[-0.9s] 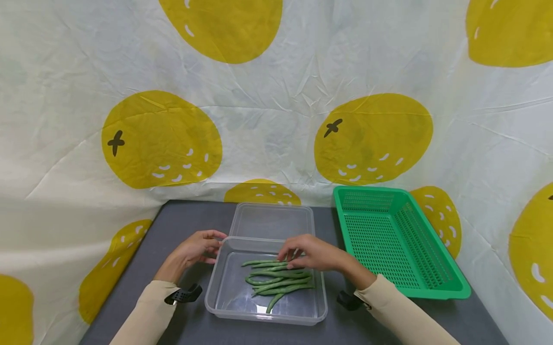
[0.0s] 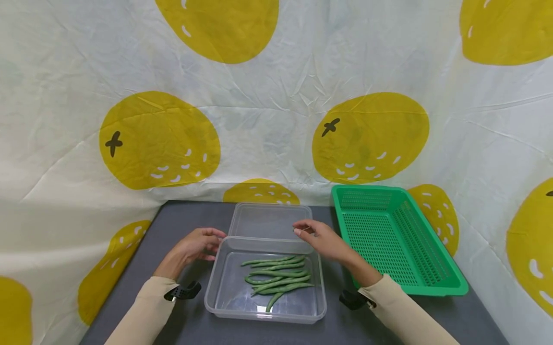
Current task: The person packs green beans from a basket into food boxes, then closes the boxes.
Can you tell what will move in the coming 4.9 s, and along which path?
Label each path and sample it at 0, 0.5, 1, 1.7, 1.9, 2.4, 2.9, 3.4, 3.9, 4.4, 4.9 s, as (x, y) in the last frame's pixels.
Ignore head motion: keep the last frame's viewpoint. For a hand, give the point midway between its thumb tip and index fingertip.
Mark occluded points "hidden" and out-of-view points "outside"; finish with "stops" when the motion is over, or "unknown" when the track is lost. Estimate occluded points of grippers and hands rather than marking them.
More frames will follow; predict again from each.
translucent plastic lid: (270, 224) (270, 224) (270, 224) (271, 223) (272, 224) (267, 214) (265, 211) (266, 210) (269, 206) (269, 214) (268, 220)
left hand: (228, 241) (231, 230) (233, 220) (239, 213) (238, 212) (232, 202) (229, 202) (227, 204) (227, 204) (228, 209) (227, 213)
right hand: (299, 231) (312, 209) (314, 207) (320, 208) (318, 208) (317, 201) (317, 200) (316, 201) (325, 200) (320, 208) (321, 207)

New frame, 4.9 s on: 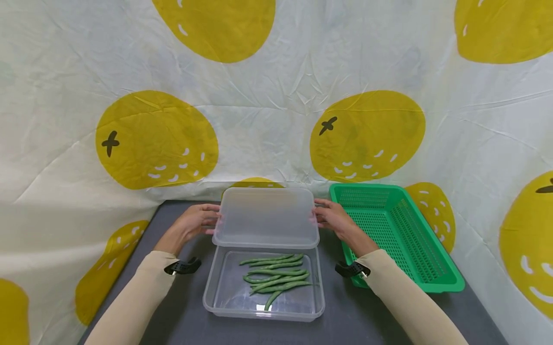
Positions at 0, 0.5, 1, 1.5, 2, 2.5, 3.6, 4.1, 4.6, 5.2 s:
translucent plastic lid: (266, 218) (266, 225) (266, 238) (264, 253) (266, 264) (264, 268) (265, 274) stops
left hand: (225, 212) (224, 214) (224, 224) (221, 236) (221, 246) (221, 248) (221, 259) (220, 262) (219, 270) (225, 252)
right hand: (319, 205) (319, 212) (321, 221) (320, 234) (321, 245) (321, 248) (317, 249) (316, 250) (317, 251) (314, 248)

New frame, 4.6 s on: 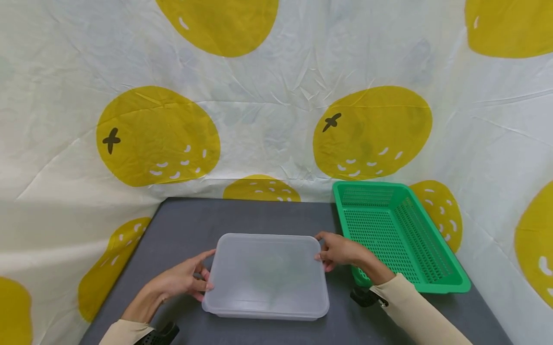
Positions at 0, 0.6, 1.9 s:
left hand: (220, 269) (226, 250) (270, 268)
right hand: (320, 250) (316, 246) (279, 270)

